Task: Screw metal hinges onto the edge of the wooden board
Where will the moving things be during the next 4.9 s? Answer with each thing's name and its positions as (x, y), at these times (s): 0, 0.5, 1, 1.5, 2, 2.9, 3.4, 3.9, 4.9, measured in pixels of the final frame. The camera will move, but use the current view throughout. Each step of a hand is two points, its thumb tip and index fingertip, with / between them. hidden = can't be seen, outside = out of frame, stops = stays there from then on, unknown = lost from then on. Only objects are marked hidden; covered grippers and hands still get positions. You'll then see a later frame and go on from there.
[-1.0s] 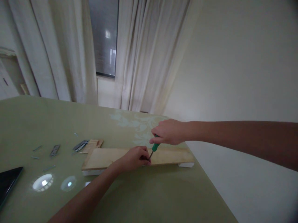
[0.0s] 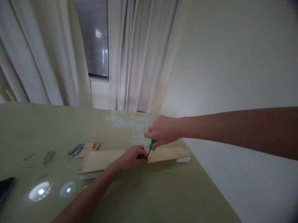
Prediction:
green-handled screwdriver: (151, 146) (152, 148) (152, 153) (151, 154) (151, 147) (154, 150) (152, 149) (154, 151) (152, 148)
right hand: (153, 149)/(154, 139) (154, 151)/(152, 142) (152, 155)/(154, 146) (149, 155)/(153, 146) (150, 148)/(154, 141) (157, 151)/(157, 143) (154, 149)/(155, 142) (154, 148)/(160, 144) (150, 150)/(157, 141)

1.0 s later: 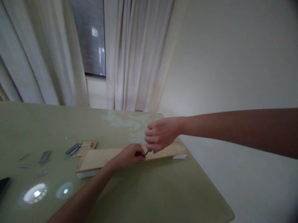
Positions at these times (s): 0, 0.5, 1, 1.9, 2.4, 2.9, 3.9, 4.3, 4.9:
right hand: (149, 152)/(151, 143) (146, 152)/(150, 144) (147, 146)/(151, 139) (153, 148)/(153, 141) (151, 146)/(152, 140) (151, 146)/(157, 141) (147, 147)/(154, 139) (147, 148)/(150, 141) (147, 146)/(154, 139)

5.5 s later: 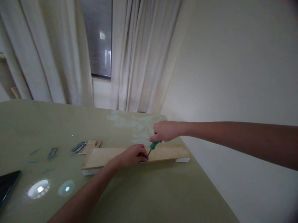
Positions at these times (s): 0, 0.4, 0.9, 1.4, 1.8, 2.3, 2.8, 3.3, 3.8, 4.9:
green-handled screwdriver: (153, 146) (154, 148) (152, 146) (156, 143) (168, 153) (168, 157) (170, 160) (169, 158) (167, 162) (165, 162)
long wooden board: (137, 155) (137, 155) (138, 156) (137, 156) (140, 155) (140, 155) (144, 151) (142, 154) stops
left hand: (146, 160)/(146, 162) (146, 157)/(146, 162) (144, 158)/(145, 162) (145, 154)/(146, 158) (140, 148)/(143, 152) (134, 147)/(139, 148) (140, 156)/(144, 164) (136, 149)/(141, 154) (138, 151)/(145, 155) (139, 154)/(144, 160)
right hand: (149, 141)/(160, 141) (154, 149)/(158, 145) (147, 141)/(154, 140) (149, 144)/(153, 144) (168, 144)/(168, 151) (176, 152)/(171, 156) (177, 151)/(173, 158) (177, 152)/(171, 158) (174, 153)/(169, 160) (172, 154)/(167, 161)

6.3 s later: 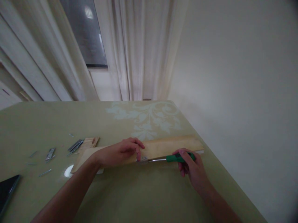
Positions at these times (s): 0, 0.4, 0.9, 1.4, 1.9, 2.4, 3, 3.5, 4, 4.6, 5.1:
green-handled screwdriver: (171, 159) (175, 160) (176, 162) (165, 170) (157, 180) (175, 164) (164, 166) (164, 165) (172, 162) (170, 166) (183, 181)
long wooden board: (140, 152) (141, 151) (140, 151) (143, 152) (143, 152) (143, 152) (141, 151) (141, 151) (140, 151) (142, 153) (137, 159)
small metal hinge: (143, 159) (143, 158) (142, 158) (142, 158) (142, 158) (143, 158) (144, 158) (143, 159) (142, 159) (144, 155) (132, 151)
left hand: (139, 151)/(140, 161) (141, 156)/(145, 156) (138, 164)/(146, 154) (136, 180)/(141, 173) (137, 186)/(139, 186) (133, 165)/(145, 158) (137, 166)/(142, 161) (136, 164)/(142, 162) (130, 161)/(138, 151) (126, 159)/(135, 151) (123, 164)/(125, 152)
right hand: (179, 149)/(175, 155) (183, 149)/(178, 157) (183, 150)/(178, 157) (171, 165)/(166, 163) (164, 185)/(160, 181) (166, 165)/(167, 174) (156, 165)/(150, 168) (160, 164)/(157, 173) (162, 162)/(170, 169) (162, 168)/(163, 172) (175, 186)/(170, 179)

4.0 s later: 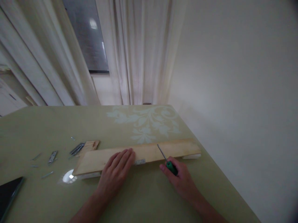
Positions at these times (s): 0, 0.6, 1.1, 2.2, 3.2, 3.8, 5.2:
green-handled screwdriver: (169, 165) (167, 169) (179, 183) (144, 160) (145, 162) (244, 184) (159, 135)
long wooden board: (139, 154) (140, 156) (135, 161) (138, 191) (138, 195) (144, 179) (139, 157)
small metal hinge: (141, 162) (142, 158) (131, 153) hidden hidden (142, 167) (139, 163)
left hand: (128, 164)/(136, 155) (125, 162)/(134, 153) (122, 166)/(124, 155) (135, 180)/(137, 180) (134, 184)/(139, 183) (133, 175)/(132, 170) (130, 164)/(132, 166)
right hand: (160, 165)/(168, 172) (159, 171)/(161, 175) (171, 188)/(167, 182) (131, 158)/(142, 176) (125, 159)/(138, 176) (266, 158)/(240, 194) (160, 140)/(152, 139)

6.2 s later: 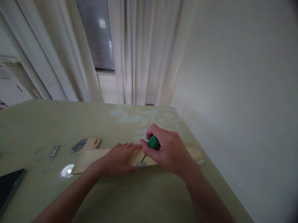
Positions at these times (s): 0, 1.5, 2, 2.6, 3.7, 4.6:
green-handled screwdriver: (151, 146) (138, 148) (142, 144) (141, 145) (138, 142) (138, 145)
right hand: (142, 141)/(149, 142) (130, 148)/(130, 141) (133, 144)/(136, 134) (130, 146)/(133, 130) (130, 146)/(133, 130) (130, 149)/(130, 129)

